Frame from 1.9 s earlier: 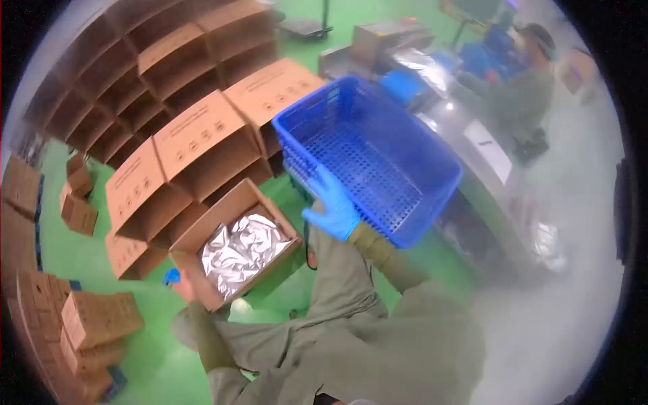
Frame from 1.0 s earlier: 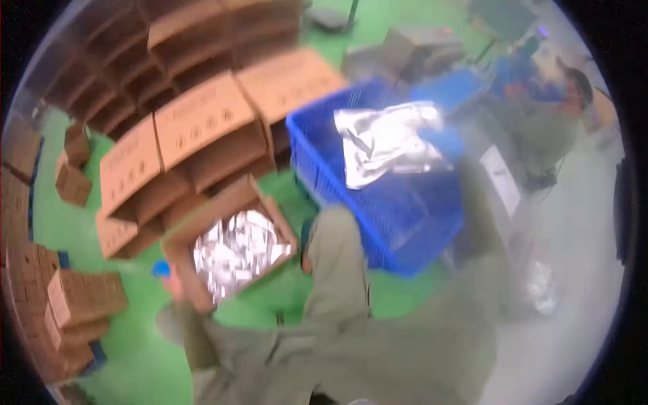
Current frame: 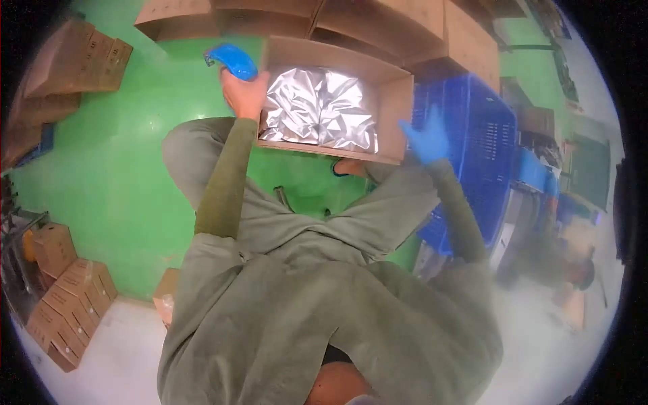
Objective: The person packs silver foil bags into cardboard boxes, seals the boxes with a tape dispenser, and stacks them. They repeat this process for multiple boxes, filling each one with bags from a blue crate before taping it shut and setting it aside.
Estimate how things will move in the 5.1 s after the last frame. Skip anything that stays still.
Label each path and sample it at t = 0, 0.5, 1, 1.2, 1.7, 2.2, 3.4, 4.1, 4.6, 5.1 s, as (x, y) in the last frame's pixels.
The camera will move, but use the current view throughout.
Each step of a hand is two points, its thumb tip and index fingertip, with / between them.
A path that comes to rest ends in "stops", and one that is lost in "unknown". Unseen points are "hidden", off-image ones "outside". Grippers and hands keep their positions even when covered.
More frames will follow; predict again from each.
cardboard box with printed symbols: (334, 101) (315, 115) (307, 107) (307, 102) (320, 115) (315, 109) (313, 106) (314, 101) (315, 96) (307, 83)
blue tape dispenser: (232, 61) (223, 120) (326, 83) (289, 17) (301, 81) (313, 114) (334, 92) (231, 158) (253, 146) (245, 151)
left hand: (263, 72)/(243, 70) (267, 118)/(243, 112) (351, 99)/(336, 93) (329, 44)/(312, 28) (315, 93)/(302, 77) (314, 109)/(304, 106) (354, 83)/(339, 94) (237, 153)/(226, 164) (262, 132)/(247, 144) (262, 157)/(261, 165)
right hand: (397, 127)/(409, 111) (341, 109)/(354, 76) (335, 131)/(346, 116) (334, 122)/(352, 104) (379, 117)/(386, 87) (335, 75)/(346, 49) (383, 56)/(386, 66) (357, 49)/(391, 48) (299, 125)/(330, 100) (329, 144)/(339, 127)

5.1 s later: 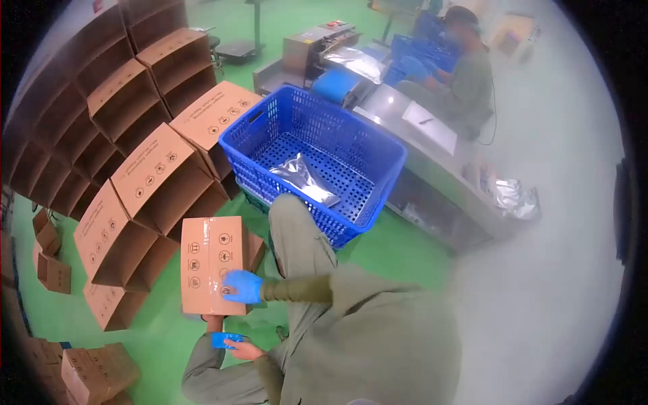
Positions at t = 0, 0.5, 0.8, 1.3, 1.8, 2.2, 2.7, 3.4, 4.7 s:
blue tape dispenser: (228, 340) (292, 206) (310, 239) (352, 152) (350, 176) (349, 189) (347, 200) stops
cardboard box with printed symbols: (162, 177) (162, 177) (162, 177) (162, 177) (162, 177) (156, 178) (160, 115) (433, 289) hidden
silver foil bag: (356, 63) (356, 63) (356, 63) (356, 63) (356, 63) (356, 63) (356, 63) (356, 63) (305, 159)
left hand: (224, 339)/(235, 340) (266, 269)/(258, 258) (293, 272)/(296, 262) (292, 271)/(283, 254) (203, 263)/(209, 263) (134, 194)/(140, 191) (92, 174)/(98, 162) (286, 253)/(285, 229) (248, 306)/(244, 305)
right hand: (228, 302)/(225, 286) (307, 221)/(294, 213) (320, 266)/(316, 247) (360, 166)/(356, 169) (344, 190)/(349, 188) (310, 178)/(322, 179) (280, 171)/(317, 127) (433, 329)/(428, 333) (317, 153)/(327, 148)

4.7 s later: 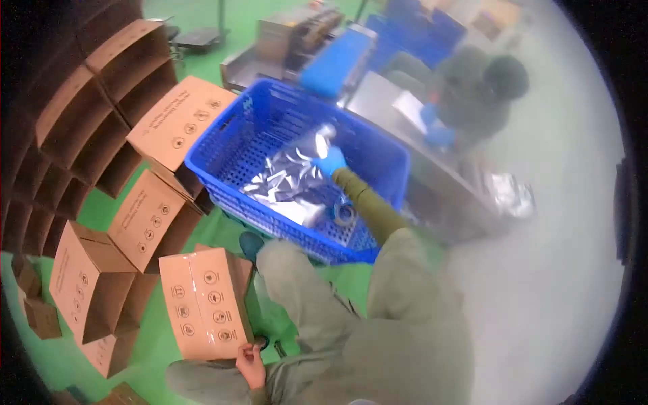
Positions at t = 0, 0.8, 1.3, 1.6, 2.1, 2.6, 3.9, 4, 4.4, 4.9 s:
silver foil bag: (294, 210) (294, 210) (282, 192) (286, 184) (483, 316) (442, 335) hidden hidden hidden hidden
left hand: (256, 347)/(252, 346) (260, 348)/(258, 348) (254, 352)/(252, 353) (256, 349)/(254, 349) (269, 351)/(266, 349) (264, 357)/(262, 354) (182, 342)/(182, 341) (179, 343)/(177, 342) (187, 341)/(187, 338) (195, 348)/(182, 351)
right hand: (311, 160)/(321, 152) (432, 281)/(436, 275) (302, 214)/(305, 224) (295, 183)/(305, 184) (515, 317)/(515, 307) (454, 295)/(454, 293) (223, 283)/(237, 268) (229, 289)/(243, 274) (248, 298)/(256, 273) (255, 321)/(258, 312)

